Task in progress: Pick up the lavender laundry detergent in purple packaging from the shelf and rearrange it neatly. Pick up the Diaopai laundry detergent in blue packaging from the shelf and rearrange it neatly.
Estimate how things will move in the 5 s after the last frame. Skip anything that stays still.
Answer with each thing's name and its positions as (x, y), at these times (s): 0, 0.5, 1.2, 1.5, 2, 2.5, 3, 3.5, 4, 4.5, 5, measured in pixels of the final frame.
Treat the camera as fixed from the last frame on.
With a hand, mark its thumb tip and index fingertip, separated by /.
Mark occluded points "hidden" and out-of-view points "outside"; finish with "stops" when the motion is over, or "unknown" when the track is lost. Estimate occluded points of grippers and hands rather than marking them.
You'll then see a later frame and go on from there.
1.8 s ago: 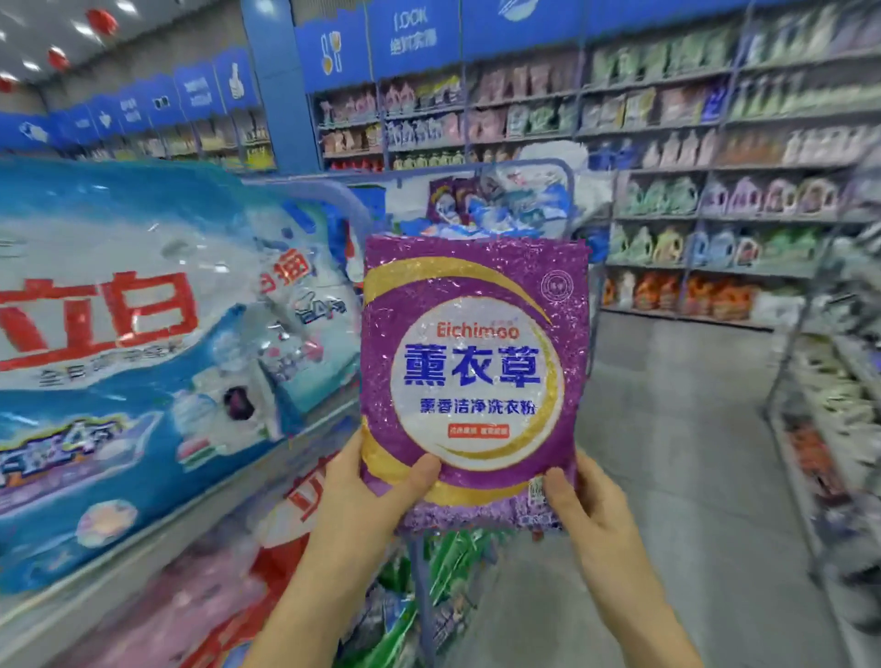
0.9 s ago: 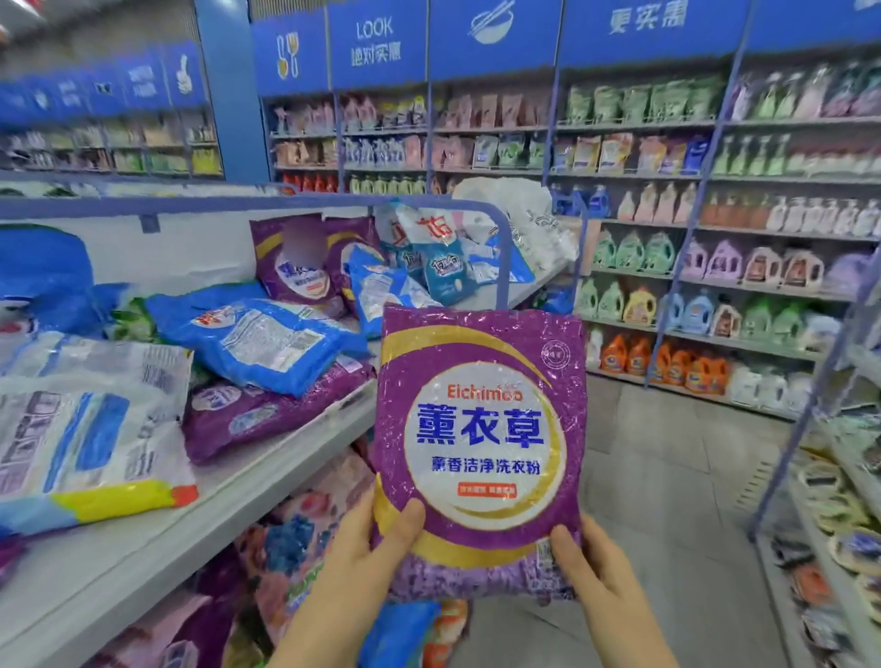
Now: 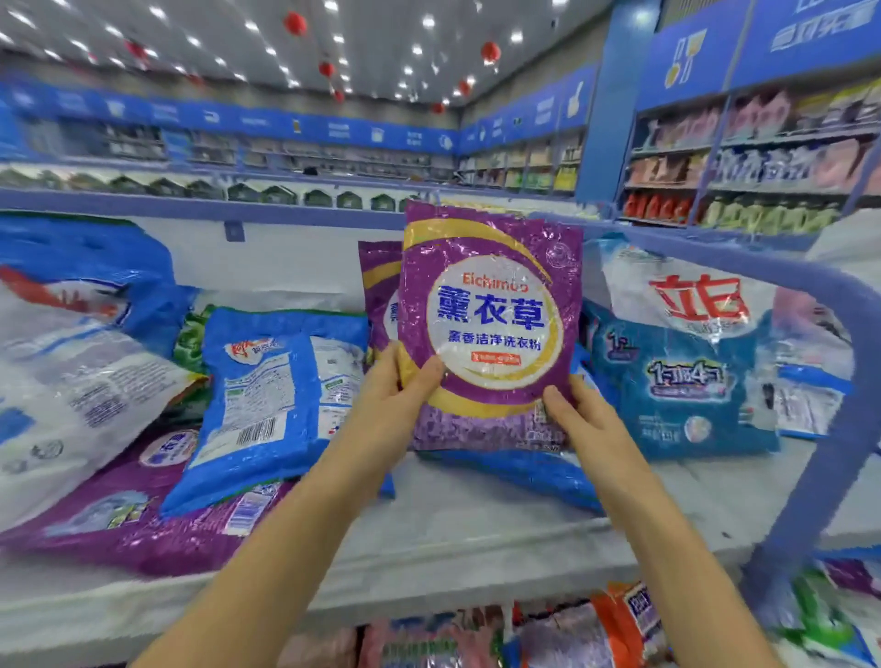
purple lavender detergent bag: (490, 328) (419, 311) (432, 333) (376, 320) stops
blue Diaopai detergent bag: (540, 466) (540, 466) (540, 466) (540, 466) (551, 404) (570, 380) (584, 331) (532, 365) (519, 345) (509, 346) (501, 345)
left hand: (442, 357)/(442, 352) (366, 353)/(363, 327) (396, 394)/(377, 366) (439, 366)/(434, 337) (448, 412)/(469, 365) (465, 382)/(477, 425) (475, 311)/(526, 326) (471, 367)/(450, 337) (402, 288)/(417, 314) (425, 334)/(425, 328) (458, 405)/(440, 377)
right hand: (538, 385)/(535, 364) (445, 359)/(462, 353) (475, 359)/(487, 350) (478, 382)/(500, 364) (459, 465)/(491, 382) (565, 389)/(567, 365) (724, 327)/(641, 298) (580, 282)/(571, 284) (567, 259)/(554, 265) (569, 242)/(555, 251) (574, 234)/(565, 244)

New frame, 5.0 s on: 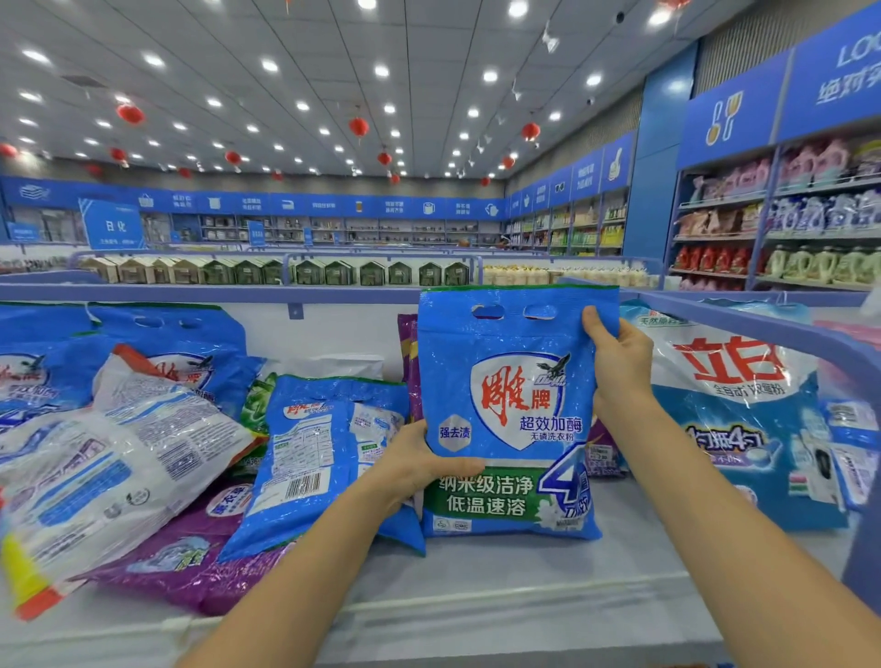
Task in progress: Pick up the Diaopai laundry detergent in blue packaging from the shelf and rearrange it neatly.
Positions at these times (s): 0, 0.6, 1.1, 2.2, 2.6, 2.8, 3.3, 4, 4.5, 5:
blue Diaopai detergent bag: (513, 410) (507, 368) (382, 389) outside outside outside outside outside outside outside
purple lavender detergent bag: hidden hidden outside outside outside outside outside (155, 465) (177, 491) (177, 491)
orange OMO detergent bag: (121, 475) (121, 475) (121, 475) (121, 475) (121, 475) (121, 475) (121, 475) (121, 475) outside outside
left hand: (482, 466)/(467, 439) (457, 385)/(446, 394) (268, 416)/(296, 419) outside outside outside outside outside outside outside
right hand: (585, 306)/(576, 315) (547, 413)/(548, 404) (440, 428)/(444, 431) outside outside outside outside (157, 385)/(206, 362) (19, 502)/(52, 445) (28, 476)/(58, 449)

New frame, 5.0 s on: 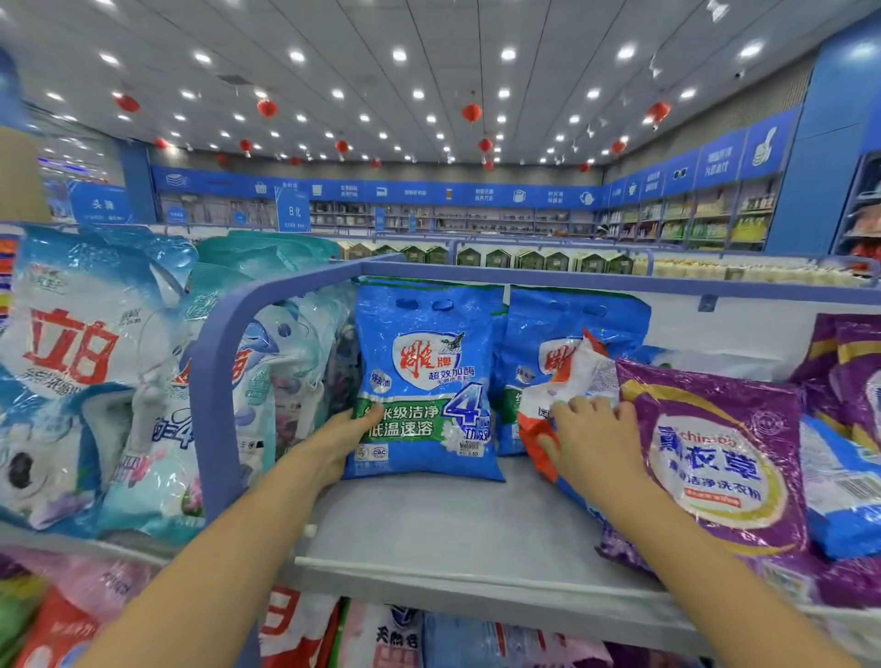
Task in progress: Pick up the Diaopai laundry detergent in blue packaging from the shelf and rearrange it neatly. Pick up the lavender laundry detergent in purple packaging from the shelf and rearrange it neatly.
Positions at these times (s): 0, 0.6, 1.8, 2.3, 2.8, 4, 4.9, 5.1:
purple lavender detergent bag: (713, 475) (713, 475) (689, 478) (678, 481) (672, 456) outside outside outside
orange OMO detergent bag: (571, 413) (626, 434) stops
left hand: (386, 408)/(391, 413) (373, 377)/(382, 384) (476, 387)/(460, 367) (671, 479)/(620, 479) (671, 463)/(672, 440) outside outside outside
right hand: (539, 442)/(558, 420) (456, 384)/(486, 396) (664, 392)/(653, 382) (762, 476)/(771, 528) (766, 430)/(743, 442) outside outside outside

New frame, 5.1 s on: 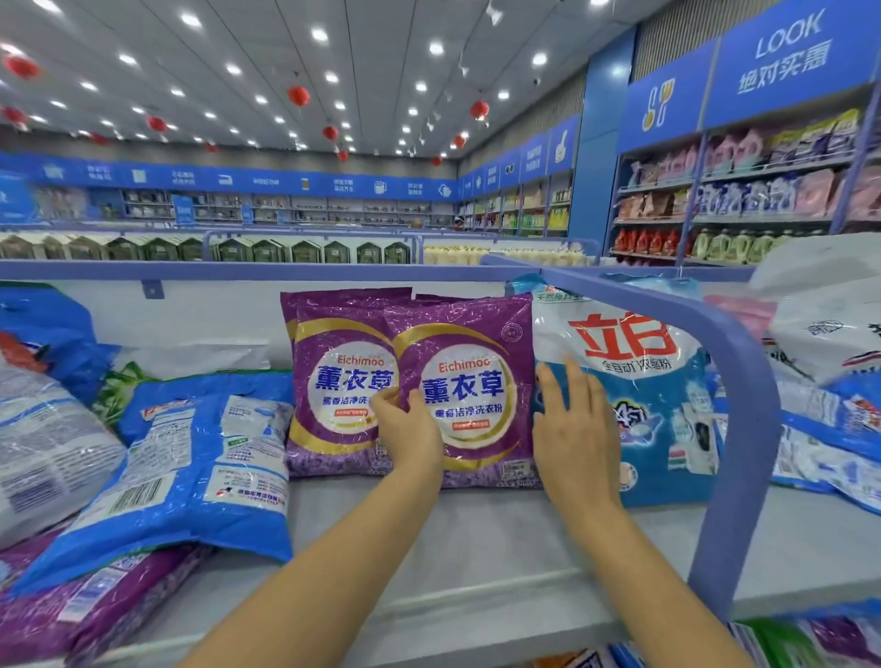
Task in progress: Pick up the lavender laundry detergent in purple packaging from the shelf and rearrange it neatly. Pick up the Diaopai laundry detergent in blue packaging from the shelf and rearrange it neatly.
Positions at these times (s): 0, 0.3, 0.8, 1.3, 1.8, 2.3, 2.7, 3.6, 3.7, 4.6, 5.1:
purple lavender detergent bag: (464, 390) (463, 390) (466, 392) (475, 391) (472, 388) (487, 385) stops
blue Diaopai detergent bag: (186, 475) (186, 475) (186, 475) (186, 475) (186, 475) (186, 475) (198, 462) outside outside outside outside
left hand: (420, 389)/(401, 383) (497, 432)/(481, 377) (509, 448)/(495, 385) (513, 470)/(507, 380) (481, 480)/(469, 386) (409, 455)/(391, 362) (219, 525)/(226, 433) outside outside outside outside
right hand: (535, 426)/(548, 373) (529, 406)/(551, 357) (506, 410)/(500, 354) (497, 381)/(476, 304) (470, 462)/(486, 400) (428, 464)/(435, 405) (242, 480)/(274, 459) (164, 388)/(184, 387) (153, 385)/(169, 392) outside (24, 319)/(110, 290)

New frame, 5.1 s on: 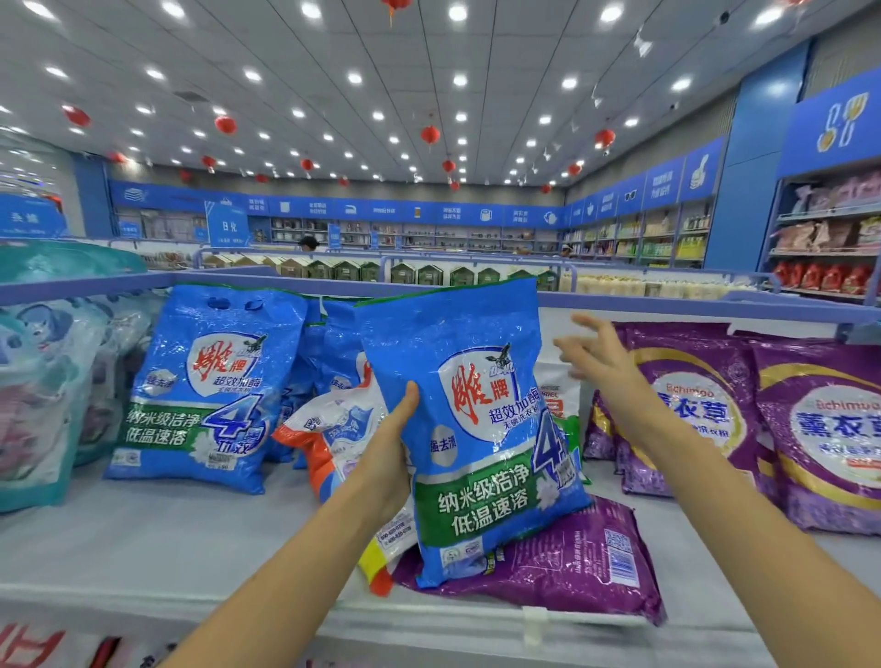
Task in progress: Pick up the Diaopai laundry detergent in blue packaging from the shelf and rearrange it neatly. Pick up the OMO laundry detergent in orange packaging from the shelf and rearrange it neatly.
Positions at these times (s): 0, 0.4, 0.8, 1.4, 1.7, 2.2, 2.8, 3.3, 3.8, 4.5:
blue Diaopai detergent bag: (475, 427) (481, 409) (420, 354) (194, 380) (190, 409) (177, 407) (160, 412) stops
orange OMO detergent bag: (344, 448) (344, 448) (344, 448) (344, 448) (344, 448) (344, 448) (428, 443) (446, 424) (454, 394) (392, 431)
left hand: (420, 384)/(439, 380) (406, 364)/(438, 360) (332, 338)/(365, 344) (98, 377)/(121, 385) (103, 388)/(119, 402) (106, 391)/(109, 386) (222, 476)/(245, 432) (234, 471)/(254, 406) (319, 359)/(353, 371) (292, 330)/(318, 354)
right hand: (553, 336)/(558, 314) (539, 402)/(520, 413) (470, 353)/(466, 377) (221, 372)/(225, 406) (225, 389)/(257, 400) (250, 387)/(258, 385) (329, 497)/(369, 443) (415, 403)/(416, 382) (446, 349)/(471, 360) (464, 312)/(450, 319)

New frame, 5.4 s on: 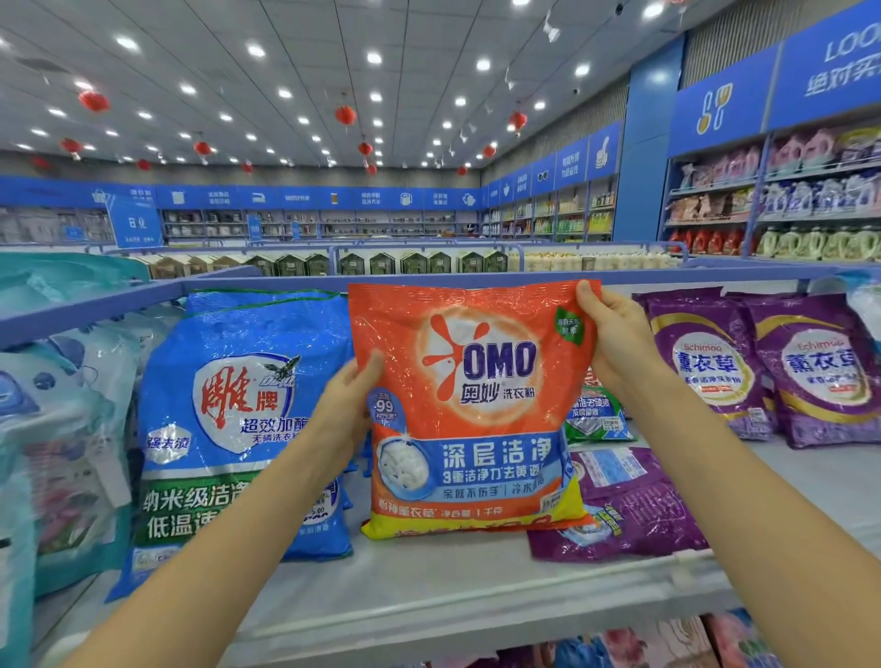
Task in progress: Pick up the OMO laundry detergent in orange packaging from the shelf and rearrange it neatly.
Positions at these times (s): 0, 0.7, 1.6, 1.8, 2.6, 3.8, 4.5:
orange OMO detergent bag: (471, 409) (476, 409) (463, 379) (467, 375) outside hidden hidden
left hand: (387, 344)/(407, 359) (449, 493)/(447, 456) (428, 428)/(421, 417) (426, 428)/(418, 420) outside unknown
right hand: (572, 282)/(553, 291) (589, 298)/(567, 306) (522, 438)/(539, 416) (536, 411)/(531, 421) (138, 652)/(201, 614) unknown

